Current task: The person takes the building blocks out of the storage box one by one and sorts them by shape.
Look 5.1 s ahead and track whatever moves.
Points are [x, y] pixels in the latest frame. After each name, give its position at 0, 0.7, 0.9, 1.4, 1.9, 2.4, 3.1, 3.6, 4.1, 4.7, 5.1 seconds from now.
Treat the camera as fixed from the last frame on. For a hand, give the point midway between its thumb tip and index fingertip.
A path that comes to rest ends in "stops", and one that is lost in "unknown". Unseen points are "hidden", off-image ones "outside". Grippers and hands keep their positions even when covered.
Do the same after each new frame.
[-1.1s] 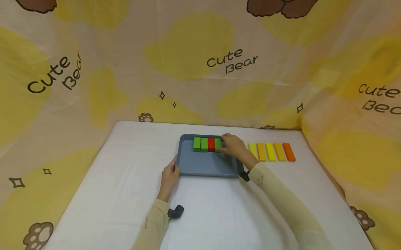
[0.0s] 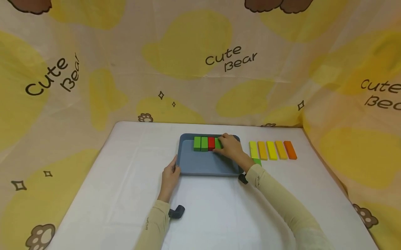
green block: [218, 143] [219, 145] [221, 147] [247, 151] [268, 163] stops
right hand: [214, 145] [214, 146] [217, 147] [243, 152] [264, 163] [265, 167] [264, 167] [263, 163] [235, 144] [211, 141] [208, 143]

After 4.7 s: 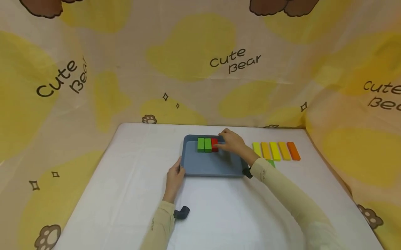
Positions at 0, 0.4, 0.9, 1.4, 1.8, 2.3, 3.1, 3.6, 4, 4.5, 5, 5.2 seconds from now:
red block: [215, 144] [215, 144] [215, 144] [215, 144] [215, 145] [223, 147] [280, 159] [282, 166] stops
right hand: [215, 141] [212, 143] [212, 146] [212, 147] [213, 147] [220, 148] [277, 160] [279, 166] [279, 166] [279, 166] [270, 153] [254, 146]

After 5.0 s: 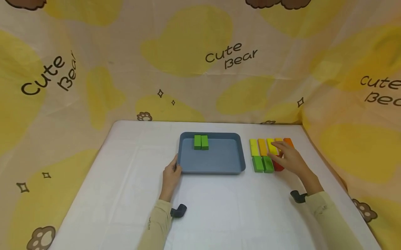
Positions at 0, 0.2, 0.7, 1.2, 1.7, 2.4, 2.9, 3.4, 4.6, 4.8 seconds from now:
green block: [205, 142] [205, 142] [205, 142] [205, 142] [204, 142] [205, 143] [205, 143] [218, 142] [290, 160] [290, 160]
right hand: [268, 150] [251, 144] [216, 135] [201, 139] [200, 143] [201, 144] [201, 144] [214, 142] [288, 159] [287, 160]

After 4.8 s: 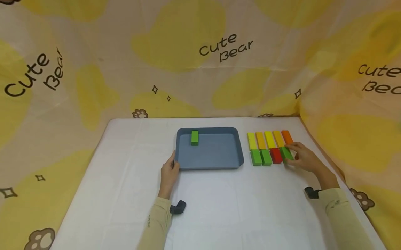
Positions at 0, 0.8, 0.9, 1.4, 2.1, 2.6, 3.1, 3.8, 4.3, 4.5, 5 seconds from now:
right hand: [284, 154] [284, 154] [284, 154] [283, 151] [234, 131] [200, 132] [191, 137] [191, 141] stops

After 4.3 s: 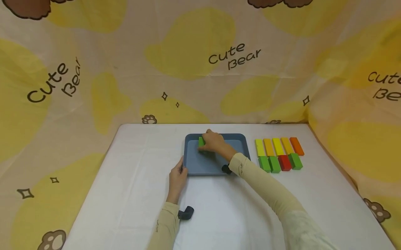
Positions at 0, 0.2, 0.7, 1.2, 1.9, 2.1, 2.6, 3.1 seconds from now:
green block: [202, 143] [202, 143] [204, 144] [221, 144] [291, 145] [302, 150] [307, 157] hidden
right hand: [199, 146] [199, 146] [201, 147] [217, 145] [288, 145] [299, 150] [304, 157] unknown

